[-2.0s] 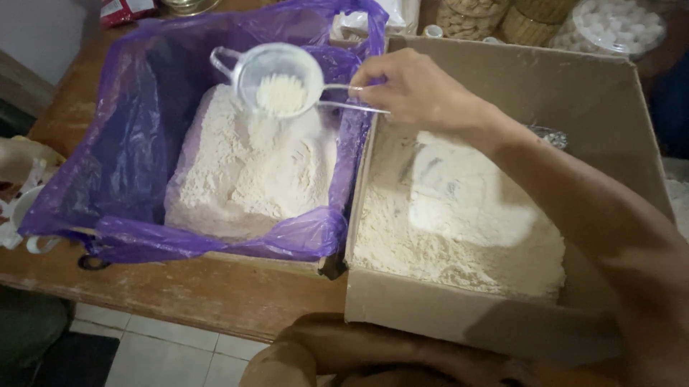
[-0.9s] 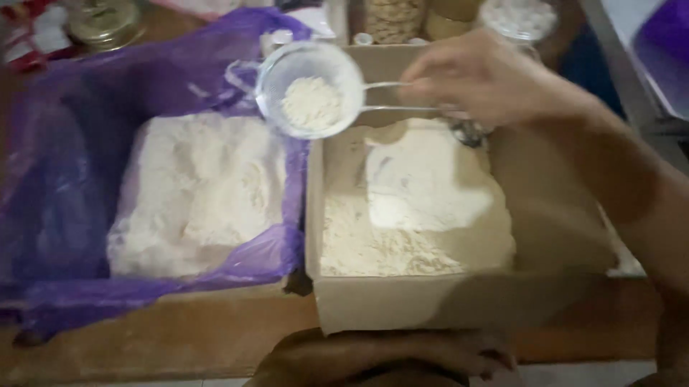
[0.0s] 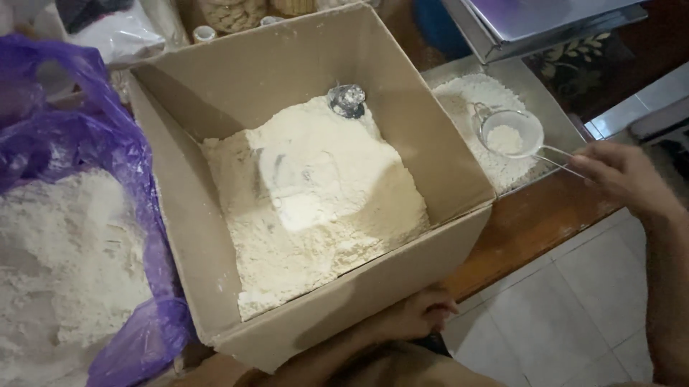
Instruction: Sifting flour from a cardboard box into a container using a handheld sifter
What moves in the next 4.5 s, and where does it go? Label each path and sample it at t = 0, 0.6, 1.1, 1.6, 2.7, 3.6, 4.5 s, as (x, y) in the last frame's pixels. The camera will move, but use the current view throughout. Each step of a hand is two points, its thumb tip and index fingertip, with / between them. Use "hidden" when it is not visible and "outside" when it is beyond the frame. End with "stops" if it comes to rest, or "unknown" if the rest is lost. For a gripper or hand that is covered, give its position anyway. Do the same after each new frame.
small metal mesh sifter: (515, 135) (494, 120) (507, 104) (547, 46) (227, 176) (273, 246) (261, 165)
right hand: (571, 159)/(569, 168) (529, 152)/(526, 124) (552, 141)/(544, 128) (569, 105)/(582, 79) (284, 155)/(263, 156) (303, 211)/(290, 214) (314, 151)/(305, 147)

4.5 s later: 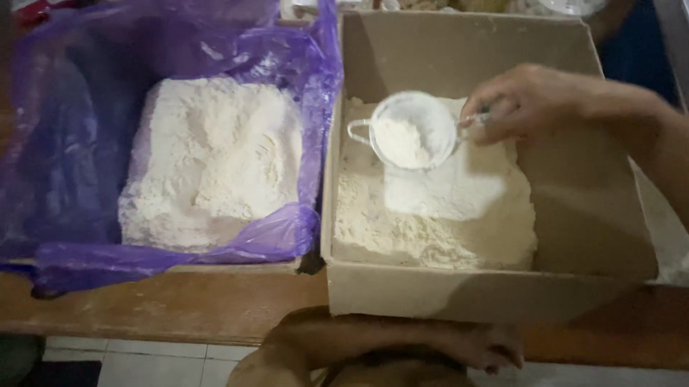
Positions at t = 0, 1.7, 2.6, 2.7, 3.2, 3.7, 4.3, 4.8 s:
small metal mesh sifter: (417, 131) (254, 77) (255, 88) (256, 66) (256, 97) (255, 106) (257, 80) (256, 110)
right hand: (477, 138)/(464, 132) (313, 101)/(308, 94) (315, 107)/(310, 100) (313, 97)/(311, 86) (314, 105)/(312, 97) (314, 112)/(314, 106) (313, 102)/(313, 93) (314, 112)/(311, 108)

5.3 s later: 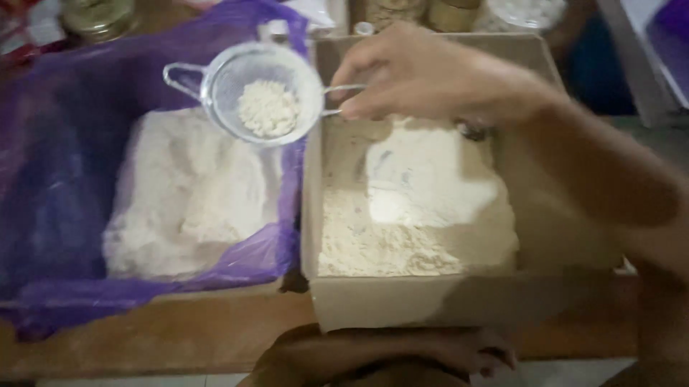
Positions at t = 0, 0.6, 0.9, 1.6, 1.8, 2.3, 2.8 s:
small metal mesh sifter: (268, 95) (685, 136) outside (686, 118) (469, 155) (395, 176) (388, 222)
left hand: (506, 368)/(512, 372) (506, 355)/(505, 362) (486, 357)/(482, 367) (479, 366)/(490, 370) (496, 370)/(497, 365) (481, 378)/(492, 371) (481, 364)/(505, 372)
right hand: (347, 113)/(339, 105) outside outside outside (571, 168)/(544, 166) (456, 157)/(430, 167) (438, 212)/(438, 214)

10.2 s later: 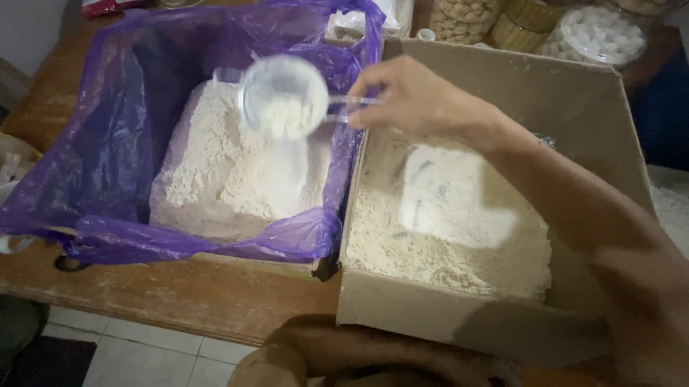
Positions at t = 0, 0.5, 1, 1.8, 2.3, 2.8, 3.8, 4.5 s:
small metal mesh sifter: (287, 98) (283, 89) (307, 97) outside outside (609, 233) (427, 190) (406, 244)
right hand: (352, 125)/(350, 121) (350, 123)/(348, 120) (381, 126)/(382, 122) outside outside unknown

